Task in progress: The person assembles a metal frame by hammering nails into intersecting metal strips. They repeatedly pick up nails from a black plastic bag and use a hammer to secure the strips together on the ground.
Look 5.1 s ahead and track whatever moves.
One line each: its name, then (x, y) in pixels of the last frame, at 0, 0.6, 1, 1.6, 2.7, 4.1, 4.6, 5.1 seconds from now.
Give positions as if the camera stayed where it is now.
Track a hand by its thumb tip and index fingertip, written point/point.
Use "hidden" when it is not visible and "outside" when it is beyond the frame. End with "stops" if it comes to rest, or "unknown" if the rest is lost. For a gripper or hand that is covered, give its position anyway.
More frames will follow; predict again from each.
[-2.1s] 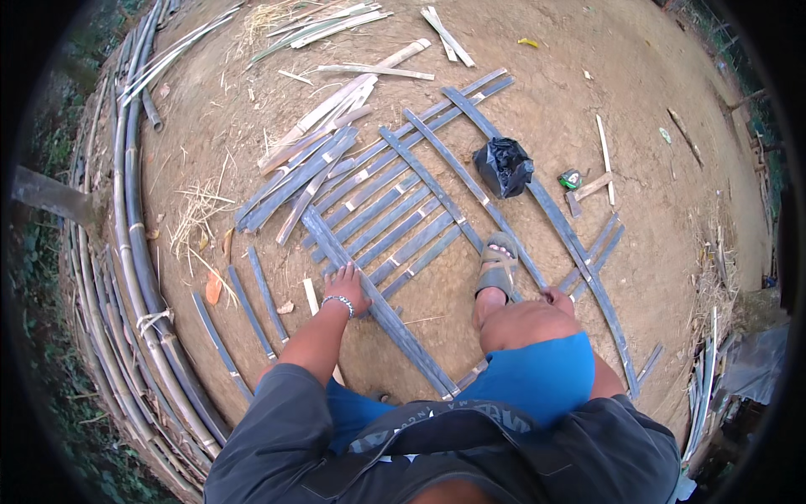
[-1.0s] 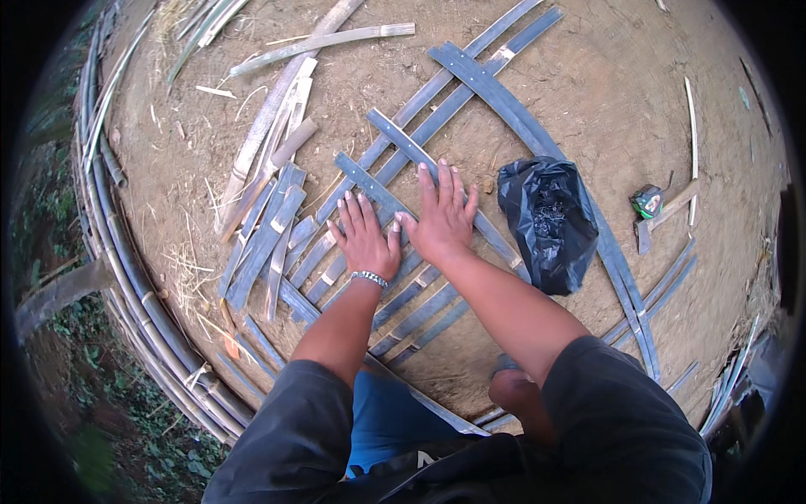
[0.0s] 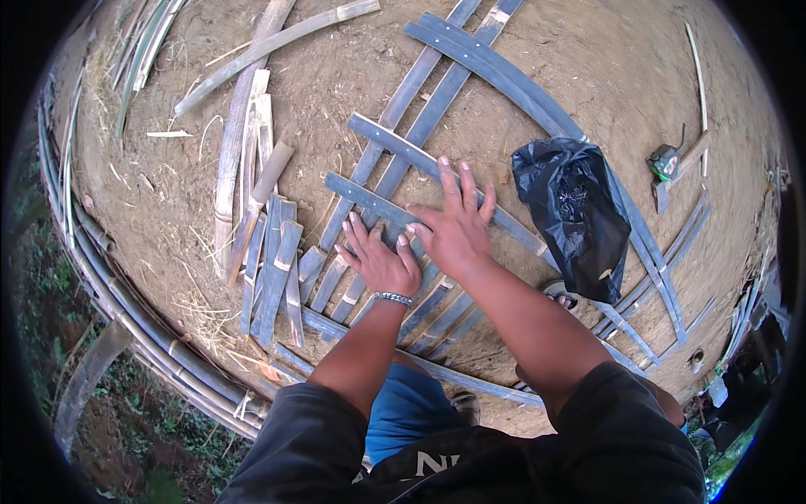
hatchet with wooden handle: (678, 173) (678, 173) (678, 173) (678, 173) (678, 173) (666, 171) (712, 219) (374, 352)
left hand: (401, 237)/(378, 224) (392, 234)/(379, 226) (393, 233)/(381, 225) (395, 232)/(382, 221) (399, 273)/(355, 267) (334, 297)/(320, 326) (363, 304)/(333, 322) (315, 329)/(332, 310)
right hand: (416, 229)/(413, 212) (416, 214)/(415, 198) (416, 216)/(416, 200) (415, 217)/(417, 198) (421, 202)/(424, 183) (674, 165)/(674, 152) (710, 240)/(724, 212) (413, 373)/(411, 336)

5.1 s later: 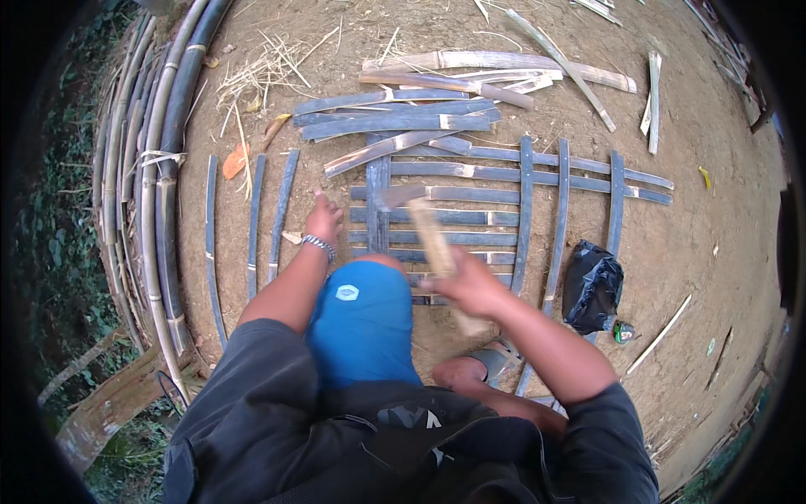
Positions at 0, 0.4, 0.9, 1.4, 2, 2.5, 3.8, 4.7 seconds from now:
hatchet with wooden handle: (428, 234) (306, 237) (324, 229) (316, 228) (323, 220) hidden (410, 263) (481, 314)
left hand: (319, 189)/(331, 198) (229, 239)/(250, 236) (235, 228)/(254, 224) (229, 202)/(247, 195) (327, 139)/(344, 133) (441, 229)/(439, 185) (507, 193)/(519, 152) (485, 228)/(508, 175)
right hand: (422, 284)/(438, 260) (302, 252)/(303, 244) (312, 248)/(313, 239) (304, 247)/(305, 233) (285, 228)/(304, 221) (278, 242)/(280, 229) (409, 303)/(414, 263) (497, 357)/(512, 333)

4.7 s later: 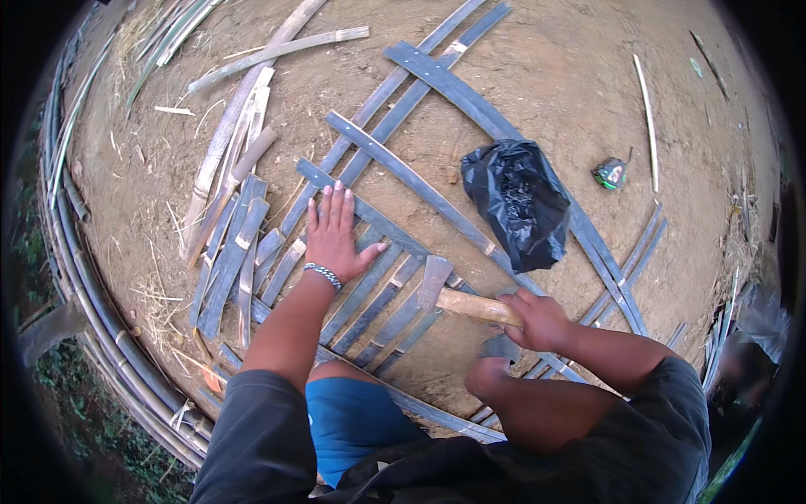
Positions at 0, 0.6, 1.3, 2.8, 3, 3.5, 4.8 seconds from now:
hatchet with wooden handle: (463, 302) (490, 320) (492, 313) (373, 148) (370, 137) (368, 138) (383, 145)
small metal nail: hidden hidden hidden (352, 215) (352, 214) (349, 194) (341, 179)
left hand: (381, 246)/(344, 188) (494, 195)/(493, 194) (512, 197)/(510, 196) (353, 218)/(347, 216) (353, 216)/(348, 214) (350, 197)/(350, 193) (344, 179)/(339, 180)
right hand: (508, 331)/(501, 299) (521, 351)/(524, 325) (525, 345)/(525, 324) (380, 218)/(405, 170) (373, 211)/(397, 152) (375, 212)/(396, 148) (385, 222)/(415, 157)

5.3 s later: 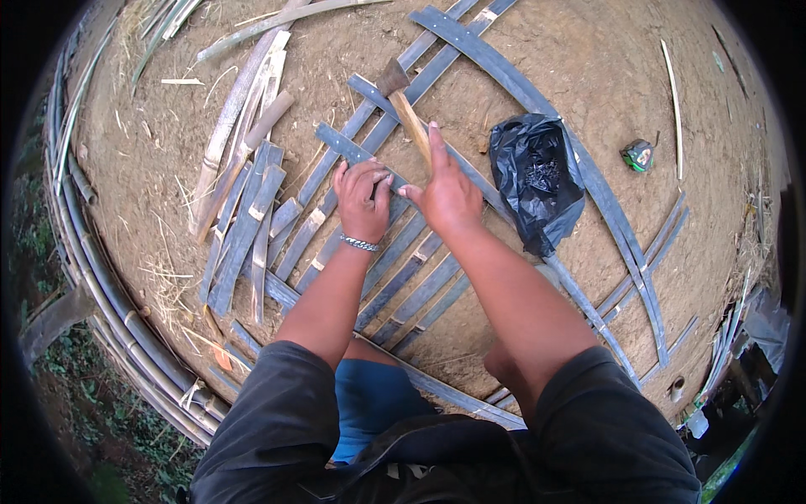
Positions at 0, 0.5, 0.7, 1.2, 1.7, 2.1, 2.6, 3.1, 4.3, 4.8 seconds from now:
hatchet with wooden handle: (405, 111) (408, 111) (410, 109) (438, 190) (447, 197) (450, 194) (450, 179) (433, 132) (439, 190) (459, 199)
left hand: (386, 179)/(386, 177) (387, 177)/(388, 174) (390, 177)/(389, 173) (391, 177)/(388, 172) (391, 180)/(388, 172) (392, 177)/(389, 174) (392, 178)/(390, 176) (351, 150)/(349, 133) (365, 104)/(346, 81) (366, 101)/(346, 79)
right hand: (408, 193)/(438, 126) (409, 192)/(440, 125) (412, 187)/(440, 124) (466, 242)/(460, 200) (471, 242)/(462, 204) (473, 238)/(465, 198) (468, 233)/(470, 186) (432, 210)/(460, 145) (447, 252)/(455, 210) (447, 256)/(458, 216)

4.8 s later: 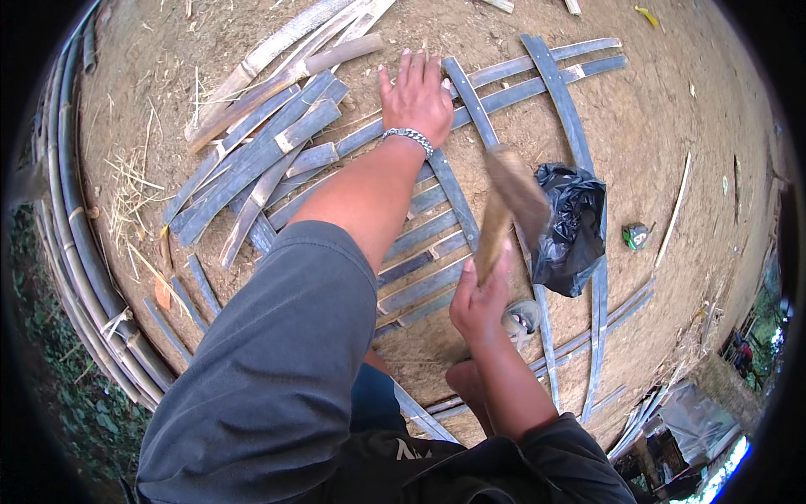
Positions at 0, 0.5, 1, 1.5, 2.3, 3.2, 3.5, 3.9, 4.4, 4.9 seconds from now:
hatchet with wooden handle: (500, 214) (474, 209) (516, 203) (488, 224) (495, 207) (504, 176) (501, 171) (503, 171) (500, 170) (488, 158)
left hand: (442, 85)/(432, 55) (442, 82)/(432, 52) (442, 84)/(432, 53) (443, 85)/(434, 54) (441, 88)/(430, 55) (431, 77)/(418, 45) (402, 202)/(395, 182) (408, 216)/(407, 193) (407, 217)/(407, 195) (403, 221)/(401, 197)
right hand: (466, 262)/(495, 229) (462, 263)/(489, 226) (471, 264)/(507, 234) (459, 256)/(491, 228) (456, 260)/(480, 235) (464, 229)/(509, 204) (464, 228)/(507, 201) (464, 227)/(507, 202) (462, 229)/(506, 203) (459, 219)/(482, 204)

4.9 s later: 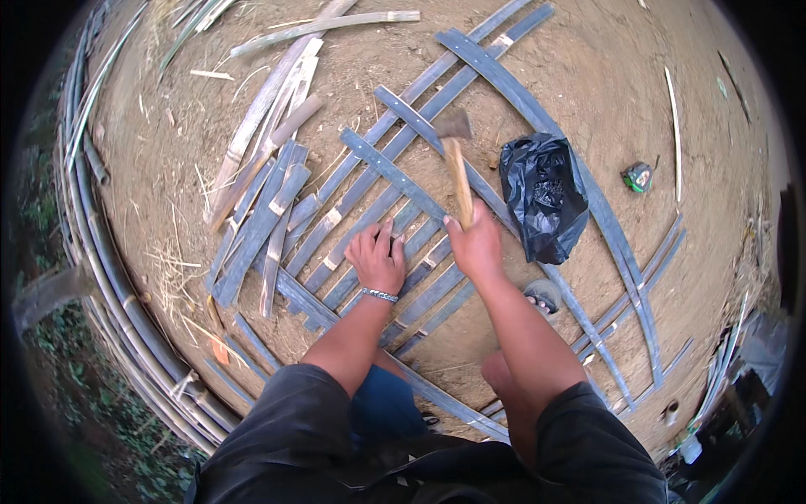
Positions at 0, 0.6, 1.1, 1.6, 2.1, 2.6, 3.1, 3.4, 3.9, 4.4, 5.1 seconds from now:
hatchet with wooden handle: (455, 159) (403, 149) (404, 145) (404, 151) (441, 143) (450, 146) (619, 168) (678, 235) (639, 246) (634, 243) (509, 218)
left hand: (400, 240)/(390, 219) (400, 237)/(391, 218) (406, 233)/(398, 214) (407, 234)/(398, 216) (402, 239)/(392, 217) (396, 240)/(387, 219) (507, 209)/(513, 201) (537, 185)/(538, 185) (539, 187)/(540, 185) (548, 186)/(548, 183) (412, 213)/(411, 212)
right hand: (445, 223)/(466, 202) (418, 207)/(435, 192) (425, 205)/(438, 193) (423, 206)/(439, 194) (436, 205)/(450, 200) (440, 207)/(454, 199) (578, 249)/(578, 221) (623, 302)/(627, 275) (593, 312)/(596, 288) (587, 312)/(590, 287) (490, 291)/(490, 272)

